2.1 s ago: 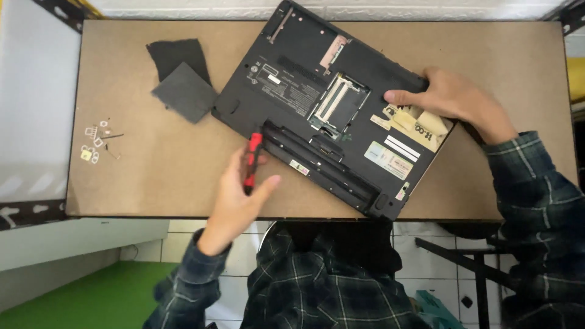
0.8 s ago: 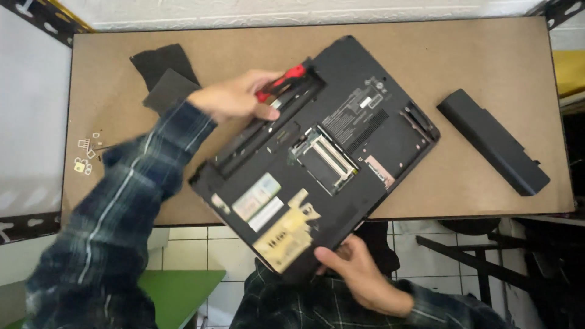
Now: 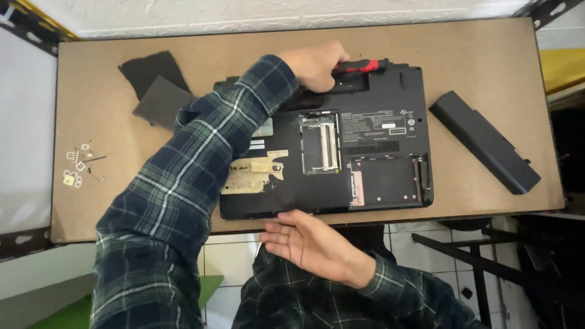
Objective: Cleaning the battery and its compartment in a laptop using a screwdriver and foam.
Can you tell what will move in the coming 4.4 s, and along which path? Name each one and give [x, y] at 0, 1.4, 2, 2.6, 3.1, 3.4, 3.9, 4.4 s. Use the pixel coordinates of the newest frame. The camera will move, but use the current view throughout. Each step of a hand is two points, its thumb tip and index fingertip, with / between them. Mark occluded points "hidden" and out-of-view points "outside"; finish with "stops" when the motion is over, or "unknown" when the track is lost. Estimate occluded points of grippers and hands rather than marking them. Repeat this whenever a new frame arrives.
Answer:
red and black screwdriver: [355, 67] [141, 207] [176, 57] [240, 39] [269, 33] [275, 33] [294, 42] [285, 41]
left hand: [326, 80]/[334, 87] [181, 200]/[170, 195] [201, 66]/[193, 61] [269, 51]/[258, 45] [287, 53]/[283, 43] [290, 54]/[286, 47] [304, 63]/[296, 56] [303, 63]/[292, 44]
right hand: [283, 216]/[277, 219] [264, 213]/[249, 199] [271, 210]/[256, 198] [274, 210]/[257, 195] [274, 210]/[257, 195] [273, 211]/[258, 194] [277, 213]/[260, 199] outside

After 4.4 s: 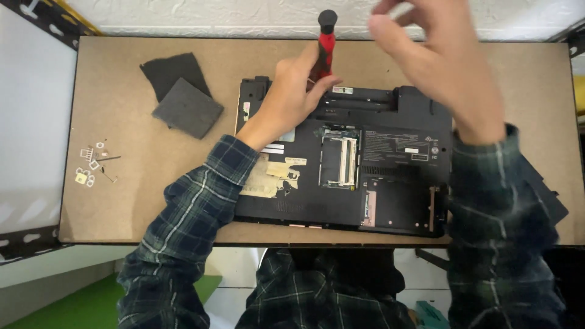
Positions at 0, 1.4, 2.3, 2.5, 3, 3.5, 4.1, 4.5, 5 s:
red and black screwdriver: [324, 54] [334, 59] [341, 53] [340, 53] [339, 55] [338, 56] [338, 54] [335, 60] [331, 57]
left hand: [340, 78]/[331, 58] [343, 84]/[336, 30] [340, 73]/[342, 72] [339, 74]/[344, 61] [338, 77]/[342, 63] [338, 77]/[343, 62] [341, 73]/[353, 66] [347, 76]/[339, 75] [338, 75]/[341, 56]
right hand: [370, 18]/outside [327, 49]/[326, 49] [352, 35]/[328, 26] [330, 49]/[323, 31] [330, 43]/[326, 34] [330, 43]/[324, 38] [347, 44]/[317, 30] [326, 46]/[317, 27] [328, 50]/[319, 36]

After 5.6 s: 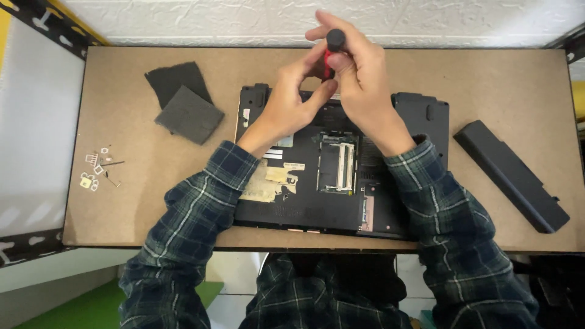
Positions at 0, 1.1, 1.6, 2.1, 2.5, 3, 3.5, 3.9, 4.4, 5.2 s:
left hand: [335, 79]/[339, 38] [336, 82]/[329, 74] [336, 84]/[336, 51] [334, 82]/[341, 66] [336, 81]/[342, 63] [338, 86]/[326, 82] [336, 90]/[334, 68] [340, 85]/[337, 52] [334, 84]/[332, 85] [339, 87]/[325, 89]
right hand: [333, 48]/[318, 16] [318, 60]/[313, 48] [316, 60]/[310, 32] [336, 52]/[317, 24] [331, 52]/[318, 22] [318, 66]/[313, 38] [321, 58]/[314, 32] [333, 57]/[314, 29] [335, 50]/[317, 27] [334, 56]/[314, 30]

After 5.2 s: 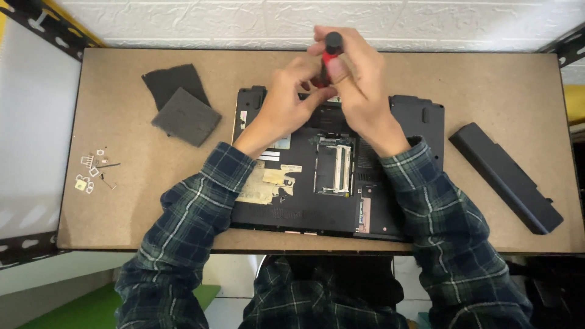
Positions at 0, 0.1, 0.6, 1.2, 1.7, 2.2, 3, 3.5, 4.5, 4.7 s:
red and black screwdriver: [328, 67] [322, 73] [328, 66] [327, 68] [351, 56] [375, 40] [383, 39] [379, 39] [375, 38] [374, 38]
left hand: [338, 88]/[324, 90] [333, 87]/[330, 78] [338, 89]/[342, 64] [331, 83]/[311, 89] [331, 91]/[336, 73] [333, 90]/[334, 87] [243, 67]/[244, 63] [226, 67]/[213, 77] [313, 79]/[319, 75] [313, 80]/[319, 82]
right hand: [333, 57]/[314, 31] [310, 72]/[307, 48] [332, 57]/[318, 23] [313, 66]/[311, 35] [354, 39]/[343, 22] [395, 19]/[381, 8] [406, 14]/[392, 5] [400, 16]/[388, 7] [406, 15]/[402, 13] [399, 17]/[397, 15]

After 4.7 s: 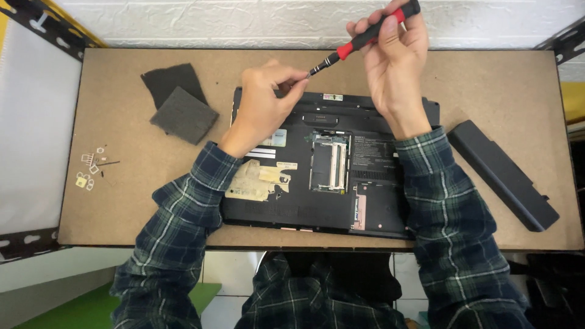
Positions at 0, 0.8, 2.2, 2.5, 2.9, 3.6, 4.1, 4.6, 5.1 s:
red and black screwdriver: [365, 37] [368, 54] [375, 65] [380, 72] [384, 73] [381, 69] [372, 71] [372, 79] [383, 78]
left hand: [307, 79]/[312, 81] [364, 88]/[357, 90] [370, 92]/[384, 73] [380, 99]/[386, 76] [385, 93]/[361, 96] [379, 88]/[386, 83] [376, 87]/[352, 89] [380, 94]/[372, 94] [390, 103]/[375, 97]
right hand: [388, 17]/[386, 14] [360, 49]/[363, 35] [367, 70]/[370, 73] [370, 71]/[368, 50] [367, 76]/[372, 40] [393, 57]/[379, 27] [365, 73]/[371, 45] [351, 94]/[366, 52] [370, 65]/[372, 47]

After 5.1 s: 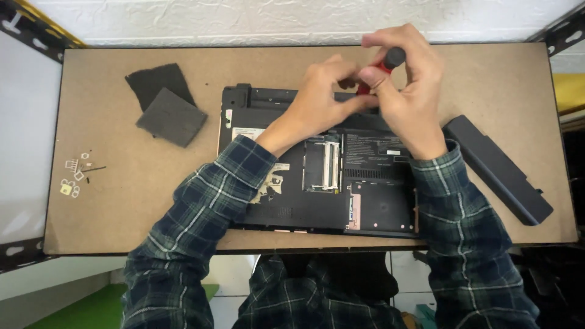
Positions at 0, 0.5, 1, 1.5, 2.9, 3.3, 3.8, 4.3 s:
red and black screwdriver: [375, 74] [370, 66] [367, 68] [366, 73] [370, 69] [377, 66] [411, 46] [406, 48]
left hand: [382, 100]/[367, 94] [371, 92]/[380, 47] [374, 93]/[363, 84] [377, 97]/[365, 87] [375, 91]/[363, 87] [339, 104]/[368, 71] [353, 80]/[361, 77] [206, 72]/[209, 67]
right hand: [361, 61]/[362, 42] [381, 52]/[371, 23] [365, 71]/[359, 33] [357, 66]/[360, 42] [362, 68]/[370, 18] [376, 53]/[377, 32] [430, 28]/[439, 11] [425, 30]/[432, 14]

